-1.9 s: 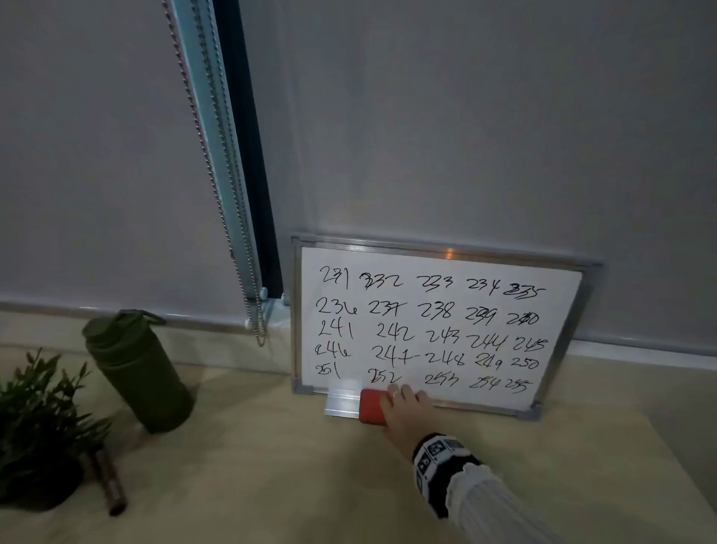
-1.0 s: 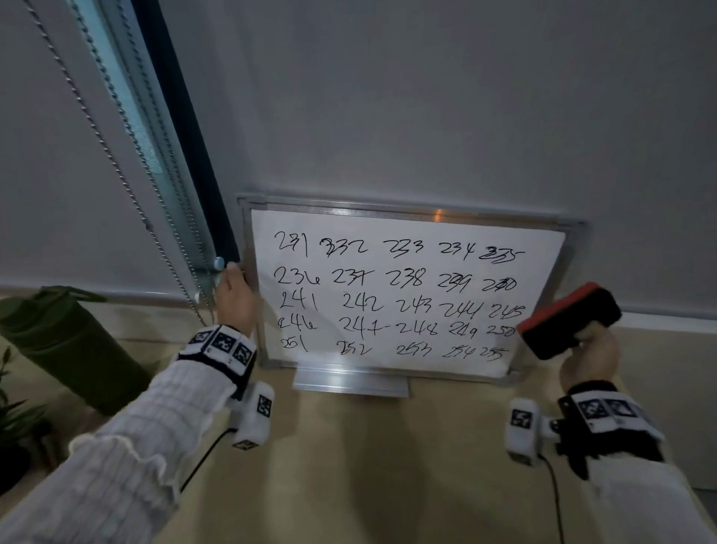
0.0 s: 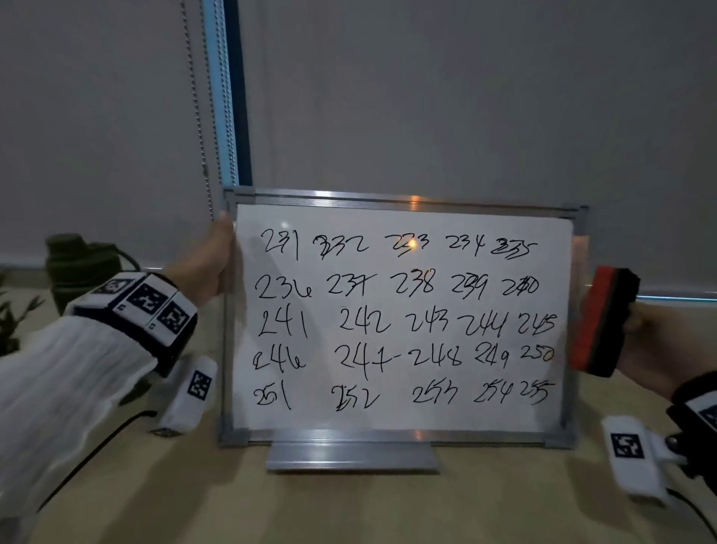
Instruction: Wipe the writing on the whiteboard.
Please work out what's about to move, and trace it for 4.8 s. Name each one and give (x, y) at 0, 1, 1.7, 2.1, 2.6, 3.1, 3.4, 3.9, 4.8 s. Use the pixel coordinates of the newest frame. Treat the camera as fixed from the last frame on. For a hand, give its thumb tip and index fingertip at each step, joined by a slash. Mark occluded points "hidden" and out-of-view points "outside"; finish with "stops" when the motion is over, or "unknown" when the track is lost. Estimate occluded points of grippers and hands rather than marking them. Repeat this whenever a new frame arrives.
red whiteboard eraser: (605, 321) (556, 266) (532, 264) (481, 266) (494, 261) (554, 270) (531, 292) (522, 282) (549, 310)
left hand: (227, 216)/(242, 244) (353, 181)/(341, 208) (351, 175)/(344, 198) stops
right hand: (641, 329)/(585, 298) (531, 261)/(560, 248) (497, 261)/(551, 223) (448, 275)/(486, 224) (477, 279)/(490, 231) (523, 280)/(551, 234) (511, 308)/(518, 261) (499, 296)/(517, 246) (521, 326)/(542, 270)

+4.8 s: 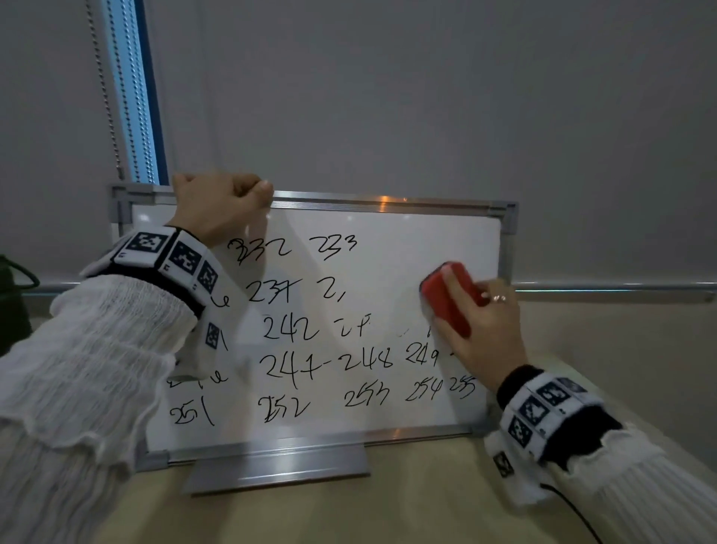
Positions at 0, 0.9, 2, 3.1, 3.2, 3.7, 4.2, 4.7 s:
red whiteboard eraser: (454, 297) (390, 295) (370, 314) (425, 329) (422, 384) (443, 378) (439, 406) (435, 361)
small metal-framed whiteboard: (325, 325) (337, 319) (342, 320) (333, 315) stops
right hand: (432, 314)/(445, 262) (375, 317)/(371, 269) (369, 337)/(349, 294) (436, 370)/(427, 310) (451, 412)/(422, 360) (479, 405)/(451, 356) (481, 413)/(445, 382) (465, 395)/(453, 354)

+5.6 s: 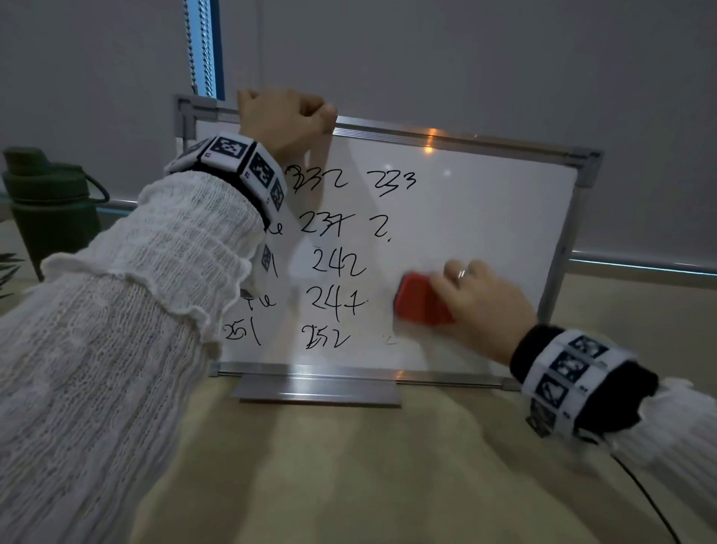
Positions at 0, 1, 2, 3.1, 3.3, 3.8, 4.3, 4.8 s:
red whiteboard eraser: (428, 299) (408, 207) (364, 230) (399, 217) (372, 323) (362, 330) (372, 253) (364, 250)
left hand: (331, 98)/(321, 130) (329, 92)/(322, 126) (329, 92)/(327, 125) (328, 90)/(325, 120) (325, 89)/(323, 122) (327, 91)/(324, 123) (328, 95)/(325, 127) (323, 89)/(319, 112)
right hand: (437, 333)/(443, 284) (407, 239)/(418, 178) (375, 241)/(366, 196) (398, 242)/(410, 183) (392, 330)/(363, 293) (381, 339)/(349, 300) (382, 279)/(365, 224) (374, 274)/(363, 211)

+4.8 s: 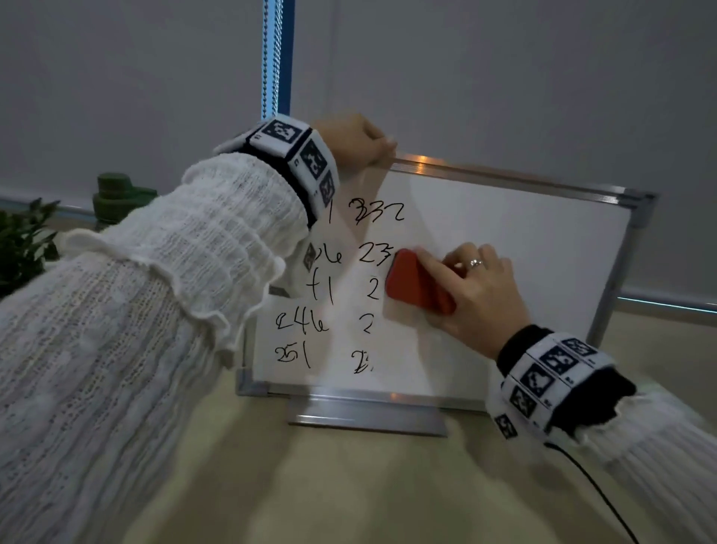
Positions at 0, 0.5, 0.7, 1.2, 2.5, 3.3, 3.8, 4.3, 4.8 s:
red whiteboard eraser: (422, 282) (423, 245) (398, 340) (398, 310) (414, 244) (384, 376) (373, 367) (383, 273) (406, 211)
left hand: (397, 133)/(386, 151) (390, 138)/(378, 162) (390, 137)/(380, 161) (390, 132)/(381, 159) (372, 132)/(359, 161) (372, 129)/(359, 161) (371, 130)/(359, 162) (373, 130)/(364, 164) (376, 128)/(368, 156)
right hand: (430, 306)/(425, 245) (421, 270)/(428, 210) (422, 352)/(389, 309) (419, 330)/(394, 276) (415, 271)/(416, 208) (400, 390)/(366, 355) (385, 384)/(355, 343) (385, 302)/(371, 242) (406, 246)/(399, 177)

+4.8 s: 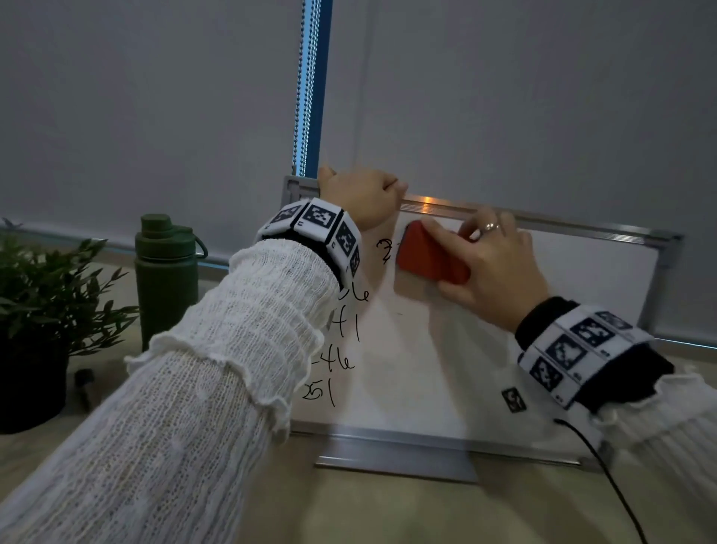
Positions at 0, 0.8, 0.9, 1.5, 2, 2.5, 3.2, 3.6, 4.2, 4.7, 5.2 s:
red whiteboard eraser: (432, 254) (402, 285) (409, 241) (412, 238) (409, 240) (382, 245) (357, 399) (353, 365) (347, 407) (341, 350) (345, 304)
left hand: (403, 175)/(394, 198) (402, 176)/(393, 200) (402, 176)/(394, 202) (404, 141)/(407, 169) (297, 170)/(309, 191) (295, 170)/(307, 192) (293, 172)/(298, 190) (298, 174)/(306, 190) (301, 171)/(307, 191) (299, 172)/(305, 191) (299, 173)/(306, 185)
right hand: (433, 287)/(426, 220) (418, 319)/(394, 252) (420, 280)/(406, 206) (417, 268)/(398, 200) (401, 263)/(397, 211) (377, 266)/(377, 214) (368, 408)/(343, 372) (352, 387)/(345, 341) (357, 430)/(338, 388) (351, 378)/(335, 324) (350, 325)/(342, 273)

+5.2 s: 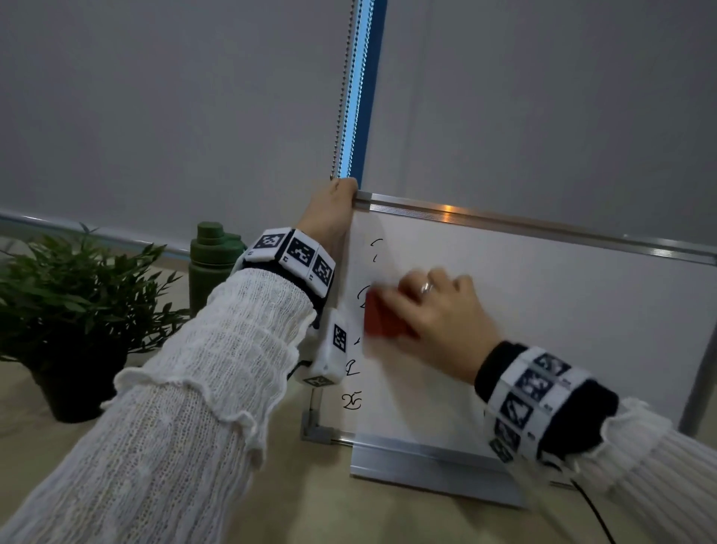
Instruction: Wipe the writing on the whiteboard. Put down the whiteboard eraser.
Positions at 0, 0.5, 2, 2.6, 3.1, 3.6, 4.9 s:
red whiteboard eraser: (391, 314) (378, 301) (359, 407) (368, 351) (372, 421) (460, 461) (460, 474)
right hand: (395, 336)/(389, 283) (385, 321)/(376, 271) (387, 449)/(356, 403) (372, 398)/(364, 339) (398, 448)/(370, 416) (462, 503)/(430, 428) (618, 340)/(617, 332)

